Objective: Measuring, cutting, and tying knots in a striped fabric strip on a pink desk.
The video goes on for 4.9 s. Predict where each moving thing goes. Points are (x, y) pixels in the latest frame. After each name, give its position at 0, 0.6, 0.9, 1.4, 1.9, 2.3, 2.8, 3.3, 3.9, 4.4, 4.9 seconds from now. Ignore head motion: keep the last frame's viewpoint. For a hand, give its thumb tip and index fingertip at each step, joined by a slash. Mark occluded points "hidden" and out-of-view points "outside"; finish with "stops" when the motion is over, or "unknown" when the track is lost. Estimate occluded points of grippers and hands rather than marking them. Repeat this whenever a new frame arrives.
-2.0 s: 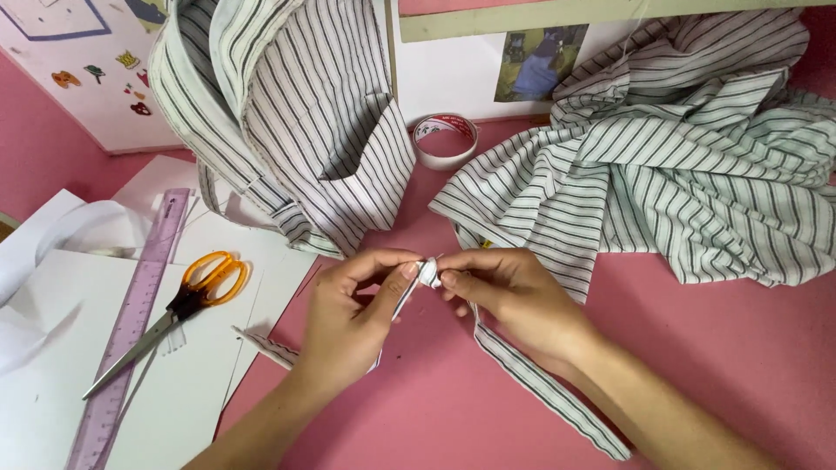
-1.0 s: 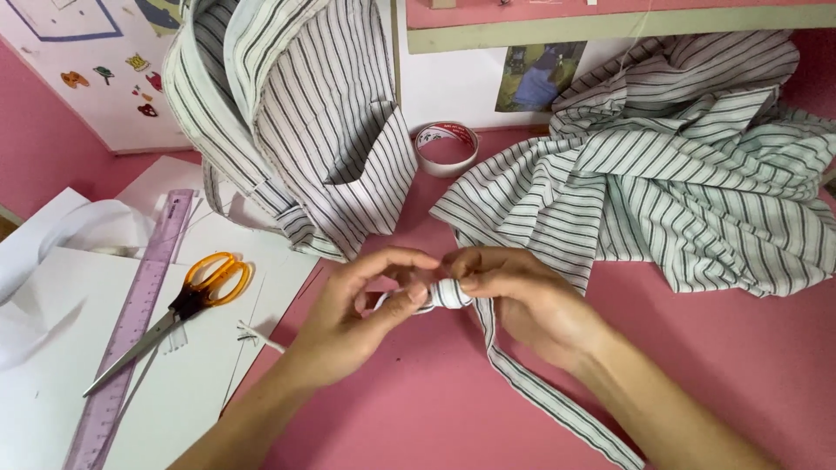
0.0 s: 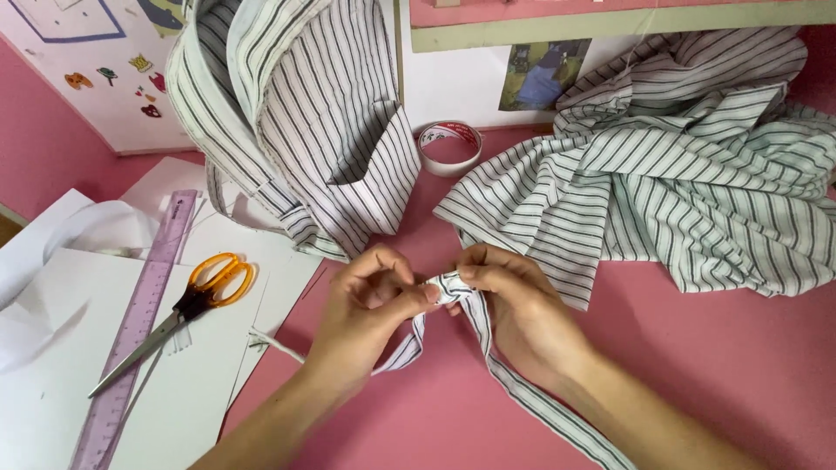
knotted striped fabric strip: (447, 287) (437, 287) (446, 270) (437, 272) (437, 270) (441, 278) (434, 267) (436, 284) (428, 276) (427, 280) (446, 259)
left hand: (438, 294)/(413, 289) (429, 284)/(428, 280) (428, 275)/(422, 266) (437, 293)/(441, 280) (433, 289)/(439, 286) (428, 292)/(436, 299) (434, 285)/(436, 281) (455, 312)/(449, 264) (435, 300)/(437, 257) (424, 291)/(419, 267) (430, 300)/(427, 265)
right hand: (460, 274)/(457, 278) (450, 285)/(437, 293) (458, 269)/(450, 266) (443, 283)/(436, 274) (444, 283)/(441, 275) (449, 274)/(439, 285) (433, 298)/(442, 266) (455, 287)/(438, 276) (450, 280)/(437, 284) (447, 274)/(438, 287) (453, 279)/(442, 248)

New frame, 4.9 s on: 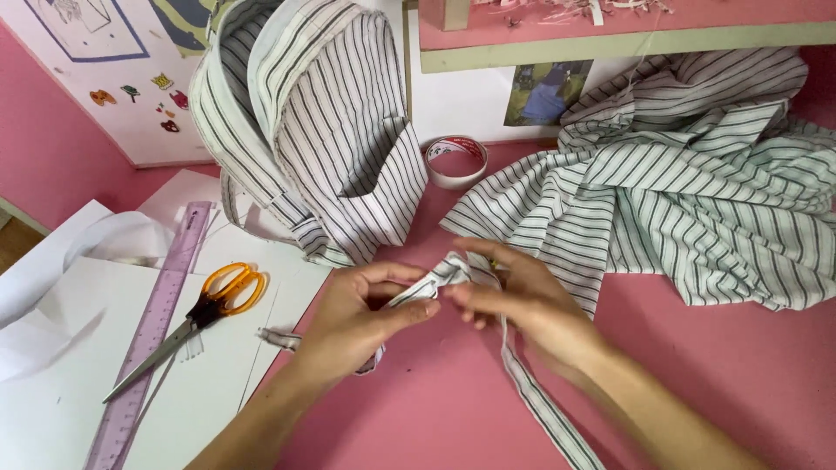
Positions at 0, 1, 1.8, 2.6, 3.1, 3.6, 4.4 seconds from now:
knotted striped fabric strip: (453, 269) (465, 284) (457, 267) (420, 281) (424, 293) (446, 280) (440, 275)
left hand: (437, 309)/(435, 275) (458, 313)/(461, 326) (451, 300)/(449, 270) (419, 286)/(409, 235) (442, 312)/(439, 259) (424, 283)/(418, 279) (406, 265)/(405, 270)
right hand: (460, 289)/(449, 258) (447, 300)/(445, 300) (463, 278)/(451, 285) (436, 318)/(425, 340) (447, 301)/(437, 273) (460, 281)/(455, 273) (467, 264)/(461, 261)

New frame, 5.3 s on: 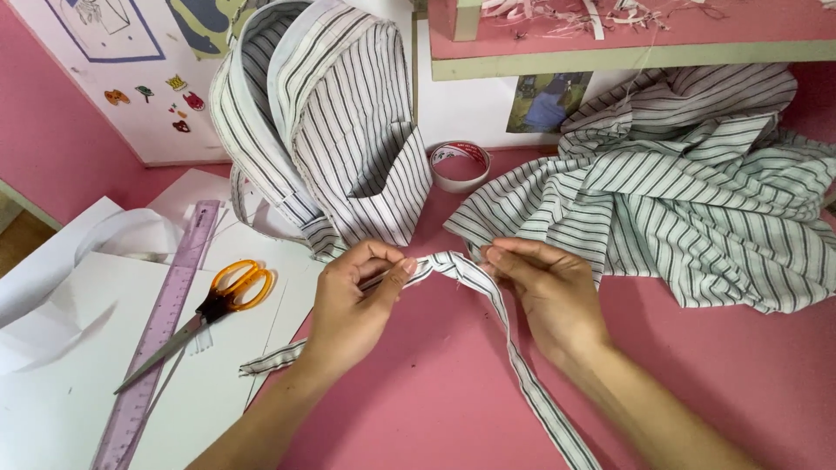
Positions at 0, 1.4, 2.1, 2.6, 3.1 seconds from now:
knotted striped fabric strip: (448, 264) (421, 273) (422, 275) (425, 282) (429, 285)
left hand: (411, 261)/(409, 265) (400, 276)/(397, 274) (395, 278)/(387, 277) (399, 283)/(395, 280) (408, 290)/(394, 280)
right hand: (489, 254)/(494, 239) (520, 231)/(514, 221) (489, 300)/(482, 302) (512, 243)/(507, 231) (217, 317)/(173, 308)

